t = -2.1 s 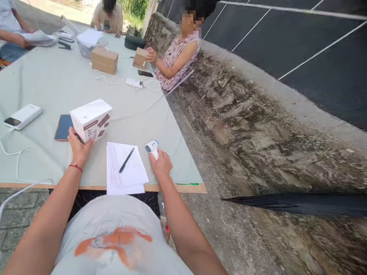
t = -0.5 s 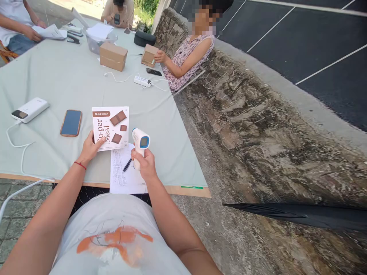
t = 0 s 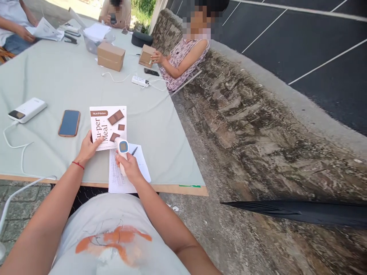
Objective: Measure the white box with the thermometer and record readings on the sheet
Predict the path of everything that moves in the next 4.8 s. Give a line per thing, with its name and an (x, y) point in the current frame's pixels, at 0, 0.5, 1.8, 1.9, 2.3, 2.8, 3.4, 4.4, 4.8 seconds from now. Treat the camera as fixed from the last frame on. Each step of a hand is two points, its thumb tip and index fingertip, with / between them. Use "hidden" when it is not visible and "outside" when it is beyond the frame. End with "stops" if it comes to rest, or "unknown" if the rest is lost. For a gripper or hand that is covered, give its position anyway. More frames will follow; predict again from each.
white Super Meal box: (108, 128) (109, 128) (108, 129) (107, 127) (98, 120) (95, 118) stops
white and blue infrared thermometer: (122, 152) (121, 153) (131, 149) (143, 146) (160, 152) stops
black pen: (134, 152) (134, 152) (134, 152) (134, 152) (134, 152) (129, 159) (134, 149) (139, 148) (139, 144)
left hand: (104, 137)/(100, 131) (104, 138)/(101, 131) (104, 139)/(97, 131) (101, 138)/(93, 129) (98, 136)/(83, 123) (99, 142)/(88, 129) (103, 144)/(108, 135) (116, 155)/(118, 148) (118, 159)/(118, 150)
right hand: (116, 155)/(116, 158) (115, 156)/(116, 158) (125, 155)/(126, 154) (137, 151)/(140, 146) (157, 157)/(161, 153) (135, 155)/(129, 149) (137, 154)/(136, 154) (127, 145)/(126, 144) (126, 141)/(126, 141)

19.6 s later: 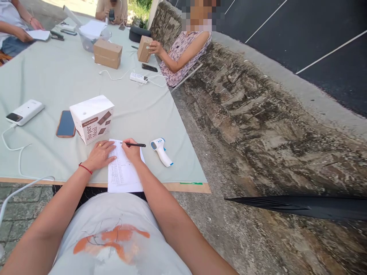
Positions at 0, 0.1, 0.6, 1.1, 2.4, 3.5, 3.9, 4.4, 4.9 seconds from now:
white Super Meal box: (92, 118) (92, 118) (92, 118) (92, 118) (92, 118) (99, 125) (101, 127) (109, 130) (106, 129)
white and blue infrared thermometer: (161, 151) (161, 151) (161, 151) (161, 151) (161, 151) (161, 151) (161, 151) (162, 148) (136, 145)
black pen: (133, 144) (133, 144) (134, 144) (134, 144) (141, 145) (124, 145) (124, 155) (132, 150) (132, 150)
right hand: (123, 144)/(123, 144) (123, 144)/(123, 144) (124, 144)/(123, 144) (124, 144)/(123, 144) (127, 142)/(127, 142) (128, 143)/(126, 134) (134, 151)/(129, 145) (156, 150)/(163, 144) (136, 148)/(133, 148)

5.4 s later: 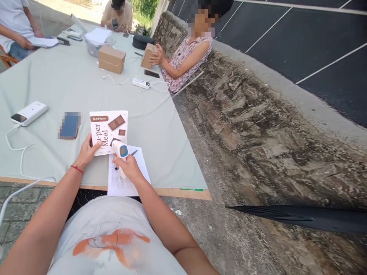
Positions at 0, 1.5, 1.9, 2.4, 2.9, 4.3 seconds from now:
white Super Meal box: (109, 132) (109, 132) (109, 133) (110, 132) (109, 133) (101, 126)
white and blue infrared thermometer: (120, 155) (120, 157) (120, 158) (122, 158) (122, 158) (151, 152)
left hand: (103, 141)/(101, 134) (104, 142)/(101, 133) (104, 142)/(101, 134) (106, 144)/(101, 134) (106, 144)/(100, 134) (100, 141)/(87, 129)
right hand: (114, 158)/(116, 162) (113, 159)/(115, 162) (113, 159)/(114, 161) (116, 160)/(113, 158) (115, 160)/(114, 160) (148, 156)/(154, 148)

